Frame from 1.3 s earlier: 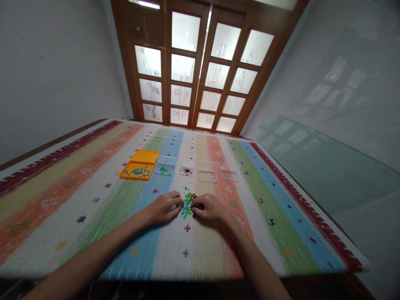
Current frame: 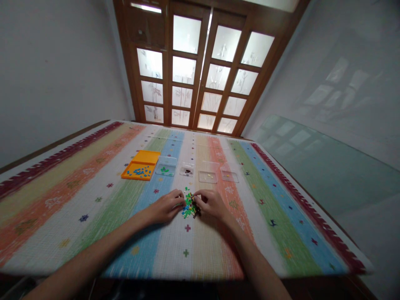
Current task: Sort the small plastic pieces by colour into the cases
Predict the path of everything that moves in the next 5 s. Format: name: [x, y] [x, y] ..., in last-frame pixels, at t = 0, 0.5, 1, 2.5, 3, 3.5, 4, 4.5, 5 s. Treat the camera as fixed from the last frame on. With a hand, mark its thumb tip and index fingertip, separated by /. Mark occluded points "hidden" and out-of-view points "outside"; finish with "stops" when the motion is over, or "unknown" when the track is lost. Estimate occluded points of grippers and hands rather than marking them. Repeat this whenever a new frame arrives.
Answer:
small blue plastic piece: hidden [184, 204] [183, 208] [146, 168] [142, 168] hidden hidden hidden hidden
left hand: [183, 207]/[185, 210] [182, 208]/[187, 210] [183, 211]/[188, 211] [146, 168]/[146, 170] [141, 167]/[142, 169] [139, 165]/[141, 166] [137, 165]/[138, 166] [133, 159]/[136, 156] [176, 203]/[177, 202]

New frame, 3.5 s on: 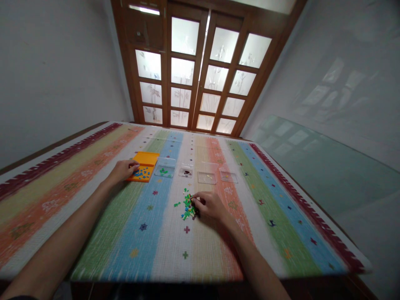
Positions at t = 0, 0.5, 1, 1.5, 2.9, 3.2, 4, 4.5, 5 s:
small brown plastic piece: hidden hidden hidden hidden hidden [195, 197] [196, 188] [189, 171] hidden
left hand: [138, 167]/[140, 168] [136, 167]/[136, 168] [132, 161]/[135, 158] [175, 205]/[176, 204] [164, 170]/[170, 168] [175, 185]/[182, 183] [179, 197]/[183, 197] [179, 197]/[183, 196] [177, 194]/[178, 197]
right hand: [194, 200]/[191, 202] [194, 201]/[191, 202] [196, 198]/[193, 199] [197, 198]/[194, 199] [202, 194]/[199, 195] [198, 199]/[193, 198] [197, 188]/[197, 191] [190, 172]/[191, 172] [196, 185]/[193, 183]

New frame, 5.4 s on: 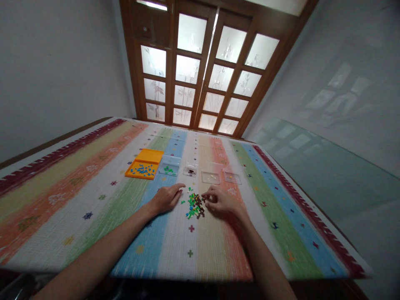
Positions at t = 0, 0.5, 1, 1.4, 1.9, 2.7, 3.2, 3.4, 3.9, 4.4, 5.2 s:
small brown plastic piece: hidden [201, 199] [202, 199] [203, 196] [205, 195] [206, 196] [205, 196] [202, 193] [194, 170] stops
right hand: [207, 204]/[201, 199] [203, 203]/[199, 200] [204, 201]/[200, 200] [206, 197]/[202, 199] [207, 195]/[204, 197] [210, 198]/[206, 199] [210, 198]/[206, 198] [207, 193]/[203, 193] [198, 175]/[194, 172] [197, 174]/[195, 173] [196, 170]/[194, 169]

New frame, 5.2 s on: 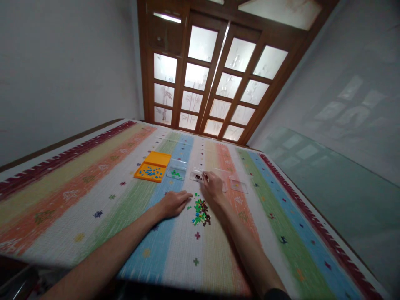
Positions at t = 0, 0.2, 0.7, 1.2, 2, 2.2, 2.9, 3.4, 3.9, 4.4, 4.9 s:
small brown plastic piece: hidden hidden hidden hidden [204, 204] [204, 204] [205, 202] [206, 198] [200, 177] hidden hidden
right hand: [203, 175]/[201, 174] [202, 175]/[201, 176] [205, 178]/[205, 182] [209, 209]/[205, 208] [206, 206]/[204, 206] [206, 206]/[203, 207] [206, 204]/[203, 207] [208, 199]/[206, 201] [201, 178]/[199, 178] [206, 187]/[204, 187] [214, 219]/[211, 217]

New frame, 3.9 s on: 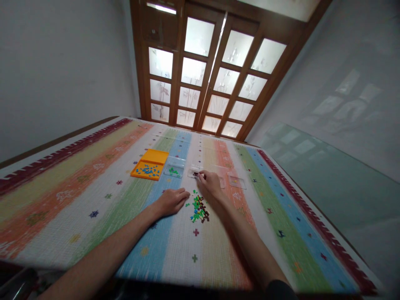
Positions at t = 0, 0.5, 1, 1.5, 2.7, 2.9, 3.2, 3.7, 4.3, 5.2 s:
small white plastic piece: hidden hidden hidden hidden hidden [192, 195] [192, 196] [214, 180] hidden hidden
right hand: [199, 175]/[197, 175] [204, 184]/[202, 184] [212, 215]/[209, 214] [212, 210]/[209, 211] [197, 196]/[194, 195] [192, 195]/[191, 195] [192, 196]/[191, 196] [215, 181]/[212, 181] [206, 198]/[202, 199] [200, 198]/[197, 198]

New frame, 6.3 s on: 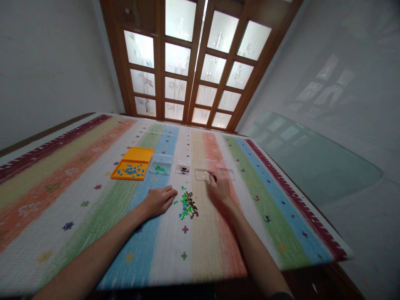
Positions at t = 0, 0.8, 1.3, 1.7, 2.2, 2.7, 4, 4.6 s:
small white plastic piece: hidden [194, 204] [195, 202] [197, 200] [208, 178] [210, 175] [209, 175] hidden
right hand: [210, 175]/[205, 173] [199, 208]/[193, 207] [198, 207]/[196, 206] [200, 207]/[198, 206] [208, 180]/[206, 181] [211, 177]/[207, 177] [210, 175]/[208, 176] [190, 193]/[186, 191]

